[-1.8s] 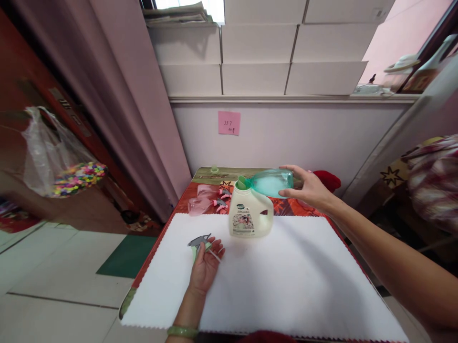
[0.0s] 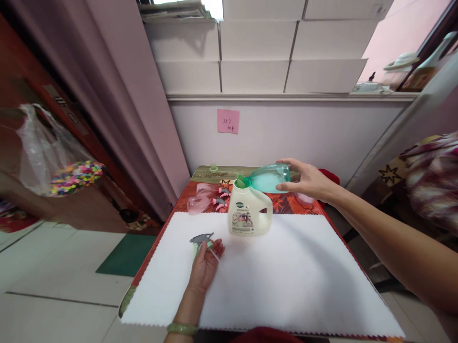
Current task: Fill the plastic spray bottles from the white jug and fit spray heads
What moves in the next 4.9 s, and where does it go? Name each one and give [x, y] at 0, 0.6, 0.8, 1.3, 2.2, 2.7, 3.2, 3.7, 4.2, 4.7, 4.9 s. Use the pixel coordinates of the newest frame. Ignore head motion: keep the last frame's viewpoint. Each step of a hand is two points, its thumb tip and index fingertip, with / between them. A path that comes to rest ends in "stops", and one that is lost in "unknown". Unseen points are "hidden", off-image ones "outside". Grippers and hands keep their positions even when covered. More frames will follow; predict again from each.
translucent green plastic bottle: [269, 179] [269, 178] [269, 178] [268, 176] [267, 174] [265, 171] [260, 164] [252, 162] stops
right hand: [276, 187]/[275, 165] [277, 186]/[275, 164] [276, 186]/[275, 164] [275, 183]/[275, 159] [273, 179]/[275, 158] [269, 174]/[273, 151] [259, 167]/[262, 144] [247, 166]/[251, 142] [243, 166]/[247, 143] stops

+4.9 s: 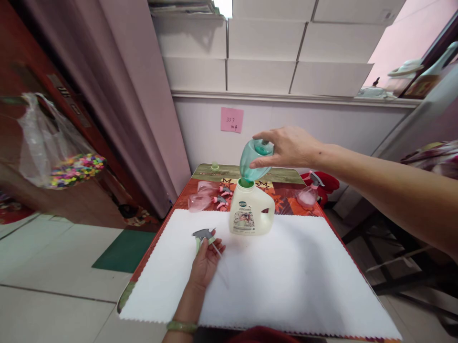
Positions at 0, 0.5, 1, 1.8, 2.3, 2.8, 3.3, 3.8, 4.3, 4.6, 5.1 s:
translucent green plastic bottle: [256, 160] [256, 160] [258, 161] [285, 203] [279, 267] [276, 282] [269, 278] [265, 276] [254, 275] [254, 290] [199, 249]
grey and pale green spray head: [203, 235] [203, 236] [203, 235] [203, 236] [194, 221] [196, 230] [221, 245] [224, 239] [215, 242] [215, 245] [211, 225]
left hand: [207, 238]/[213, 233] [207, 238]/[213, 232] [207, 238]/[213, 232] [209, 237]/[214, 235] [201, 219]/[208, 219] [207, 228]/[216, 227] [233, 246]/[241, 242] [236, 248]/[243, 242] [229, 247]/[233, 242] [229, 257]/[234, 249] [210, 262]/[196, 242]
right hand: [249, 166]/[253, 141] [250, 166]/[254, 140] [253, 166]/[256, 141] [301, 205]/[286, 202] [295, 287]/[286, 254] [287, 306]/[284, 265] [263, 304]/[282, 265] [280, 271]/[256, 280] [255, 308]/[270, 263] [267, 269]/[244, 300] [268, 278]/[266, 273]

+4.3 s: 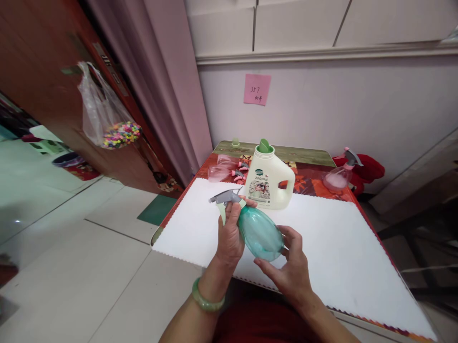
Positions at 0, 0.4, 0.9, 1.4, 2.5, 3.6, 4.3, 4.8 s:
translucent green plastic bottle: [260, 232] [259, 244] [212, 208] [213, 189] stops
grey and pale green spray head: [225, 199] [225, 200] [225, 190] [235, 191] stops
translucent pink plastic bottle: [338, 178] [338, 178] [338, 178] [338, 178] hidden [296, 223] [275, 235] [281, 233]
grey and pink spray head: [352, 157] [352, 157] [352, 157] [352, 157] hidden [299, 180] [253, 188] [248, 185]
left hand: [238, 203]/[242, 201] [236, 209]/[243, 206] [221, 220]/[210, 202] [216, 200]/[199, 181] [233, 203]/[210, 193] [270, 212]/[271, 206] [269, 195]/[277, 195] [261, 187]/[271, 189]
right hand: [259, 261]/[279, 228] [275, 232]/[249, 254] [275, 243]/[275, 241] [281, 244]/[281, 242] unknown

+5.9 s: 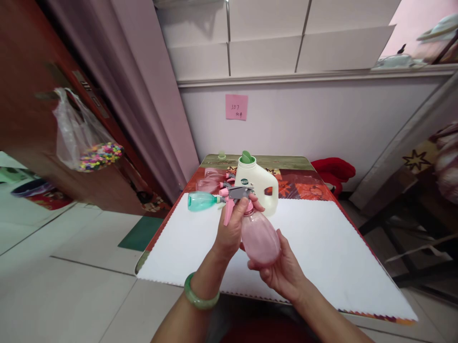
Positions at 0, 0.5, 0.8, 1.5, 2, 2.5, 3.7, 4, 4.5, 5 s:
translucent pink plastic bottle: [260, 237] [272, 232] [294, 194] [275, 162] [275, 162] [275, 158] [274, 156] stops
grey and pink spray head: [236, 194] [169, 195] [196, 221] [200, 220] [200, 220] [200, 219] [203, 219] [203, 218] [205, 217] [207, 217]
left hand: [245, 196]/[253, 198] [174, 189]/[189, 184] [198, 217]/[207, 211] [204, 218]/[213, 215] [205, 218]/[213, 215] [205, 218]/[213, 215] [207, 216]/[214, 220] [207, 217]/[214, 217] [209, 217]/[215, 214] [214, 218]/[215, 217]
right hand: [275, 228]/[249, 236] [286, 234]/[272, 227] [307, 194]/[296, 186] [282, 154]/[277, 156] [282, 152]/[279, 154] [280, 152]/[280, 150] [278, 150]/[277, 148] stops

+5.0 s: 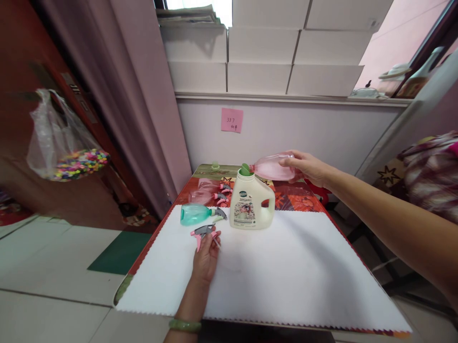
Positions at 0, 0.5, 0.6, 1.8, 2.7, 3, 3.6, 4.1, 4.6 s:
translucent pink plastic bottle: [274, 168] [274, 167] [274, 167] [274, 165] [274, 165] [273, 164] [273, 163] [270, 160] [263, 152]
right hand: [279, 164]/[277, 159] [278, 164]/[276, 158] [278, 164]/[276, 158] [276, 164]/[276, 156] [276, 165]/[275, 151] [278, 169]/[275, 149] [279, 172]/[271, 148] [276, 170]/[266, 146] [265, 158]/[254, 129]

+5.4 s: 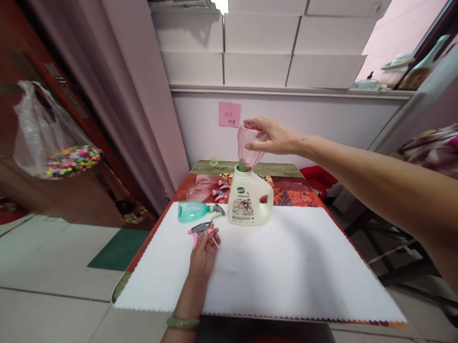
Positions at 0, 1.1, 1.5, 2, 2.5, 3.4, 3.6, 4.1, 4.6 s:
translucent pink plastic bottle: [251, 145] [254, 146] [255, 147] [258, 147] [264, 145] [294, 186] [277, 224] [272, 240] [267, 233]
grey and pink spray head: [201, 229] [201, 229] [201, 230] [201, 230] [201, 229] [202, 228] [185, 200] [189, 179] [206, 175]
left hand: [208, 230]/[211, 226] [208, 231]/[212, 226] [208, 231]/[211, 227] [207, 231]/[211, 226] [208, 231]/[211, 227] [207, 227]/[211, 223] [200, 199]/[204, 196] [198, 175]/[208, 174] [220, 172]/[225, 174]
right hand: [246, 148]/[240, 126] [249, 150]/[243, 127] [251, 151]/[246, 128] [254, 151]/[252, 122] [262, 148]/[260, 122] [311, 191]/[284, 188] [294, 227]/[276, 215] [281, 253]/[277, 225] [281, 242]/[268, 222]

